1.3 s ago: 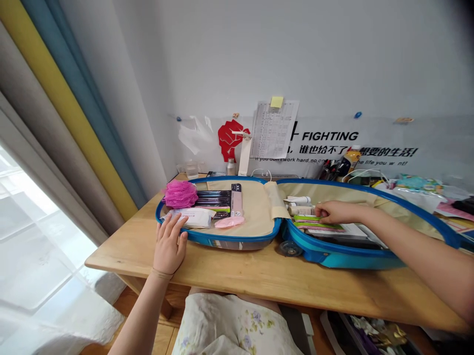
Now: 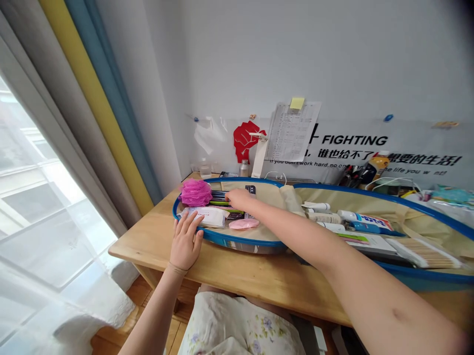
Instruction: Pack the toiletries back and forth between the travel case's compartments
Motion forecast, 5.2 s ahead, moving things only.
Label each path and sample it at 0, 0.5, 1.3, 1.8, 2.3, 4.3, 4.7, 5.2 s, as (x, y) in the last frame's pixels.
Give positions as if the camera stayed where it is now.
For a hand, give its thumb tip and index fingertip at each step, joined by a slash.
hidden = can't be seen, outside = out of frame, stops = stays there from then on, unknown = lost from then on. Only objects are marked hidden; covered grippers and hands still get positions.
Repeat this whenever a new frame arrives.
green comb: (350, 237) (350, 237) (336, 232) (268, 178) (223, 200) stops
white rectangular box: (368, 243) (368, 243) (368, 243) (368, 243) (368, 243) (367, 230) (299, 173) (219, 178)
right hand: (225, 205)/(227, 201) (276, 187)/(278, 184) (348, 237)/(353, 236) (280, 183)/(277, 184) (229, 203)/(230, 196) (395, 235)/(366, 219) (327, 180)/(310, 166) (232, 185)/(230, 173)

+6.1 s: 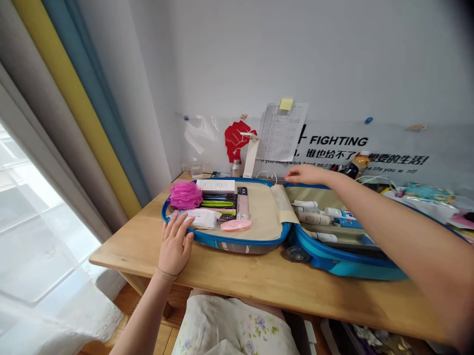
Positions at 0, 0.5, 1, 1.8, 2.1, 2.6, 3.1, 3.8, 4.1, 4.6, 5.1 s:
small white tube with dark band: (324, 237) (324, 237) (322, 233) (226, 213) (231, 220) stops
beige bottle: (315, 218) (315, 218) (315, 218) hidden hidden (311, 217) (317, 215) (246, 206) (243, 212) (231, 211) (231, 212)
right hand: (284, 182)/(285, 181) (330, 231)/(321, 229) (331, 237)/(329, 235) (233, 218)/(234, 215) (232, 213)/(238, 212) (319, 221)/(316, 215) (329, 221)/(330, 218) (255, 209)/(255, 204) (253, 215)/(251, 209) (242, 215)/(240, 210) (243, 202)/(239, 201)

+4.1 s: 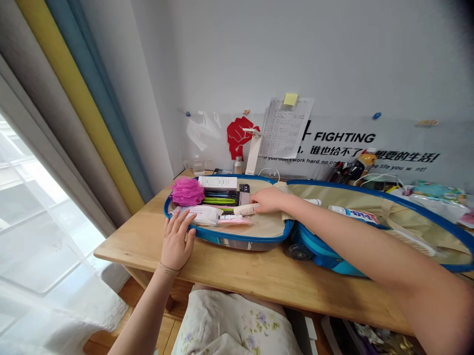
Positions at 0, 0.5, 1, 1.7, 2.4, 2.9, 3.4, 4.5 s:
beige bottle: (245, 209) (233, 209) (233, 210) (233, 211) (233, 211) (231, 208) hidden (238, 215)
pink oval brush: (238, 222) (238, 222) (238, 222) (233, 229) stops
right hand: (255, 212)/(253, 207) (244, 212)/(242, 208) (245, 200)/(241, 199) (238, 233)/(230, 226) (234, 233)/(226, 232) (231, 221)/(228, 214) unknown

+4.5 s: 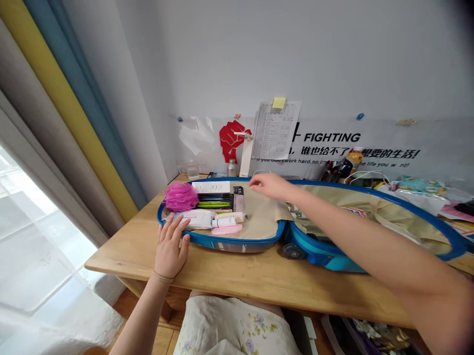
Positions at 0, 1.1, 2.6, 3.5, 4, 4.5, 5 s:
clear bottle with white cap: hidden (286, 180) (241, 212) stops
white tube with white cap: (301, 202) (301, 202) (297, 202) (242, 205) stops
small flat white packet: hidden hidden hidden hidden hidden (300, 202) (289, 176)
right hand: (251, 191)/(250, 190) (289, 190)/(289, 188) (295, 198)/(298, 196) (244, 207)/(245, 201) (306, 203)/(303, 203) (301, 205)/(296, 200) (295, 178)/(290, 177)

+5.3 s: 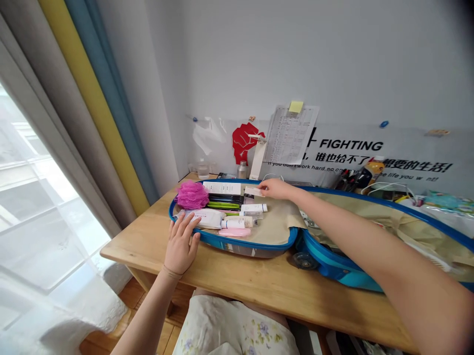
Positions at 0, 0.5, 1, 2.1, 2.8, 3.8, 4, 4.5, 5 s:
small flat white packet: (253, 191) (252, 201) stops
toothpaste tube: hidden hidden hidden (357, 221) (341, 171) (220, 207) stops
right hand: (262, 192)/(257, 191) (256, 195)/(257, 191) (315, 218)/(314, 215) (342, 217)/(343, 215) (337, 165)/(337, 159) (218, 210)/(214, 206) (232, 195)/(223, 190) (317, 217)/(316, 215) (314, 214)/(316, 215)

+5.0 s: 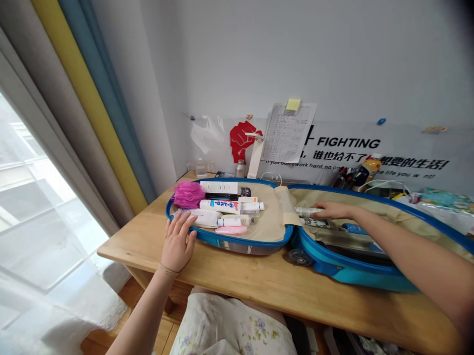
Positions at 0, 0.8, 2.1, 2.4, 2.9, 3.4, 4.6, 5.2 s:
small pale labeled bottle: (308, 211) (226, 195) (221, 197) stops
clear spray bottle: (317, 223) hidden (313, 219) (310, 179) (214, 209) (219, 210) stops
thin metal grooming tool: hidden hidden hidden hidden hidden hidden (324, 224) (312, 219)
right hand: (311, 211)/(313, 213) (231, 198)/(230, 192) (319, 225)/(313, 224) (310, 188)/(304, 185) (219, 215)/(215, 204) (227, 197)/(226, 198) (327, 227)/(327, 224) (318, 227)/(318, 224)

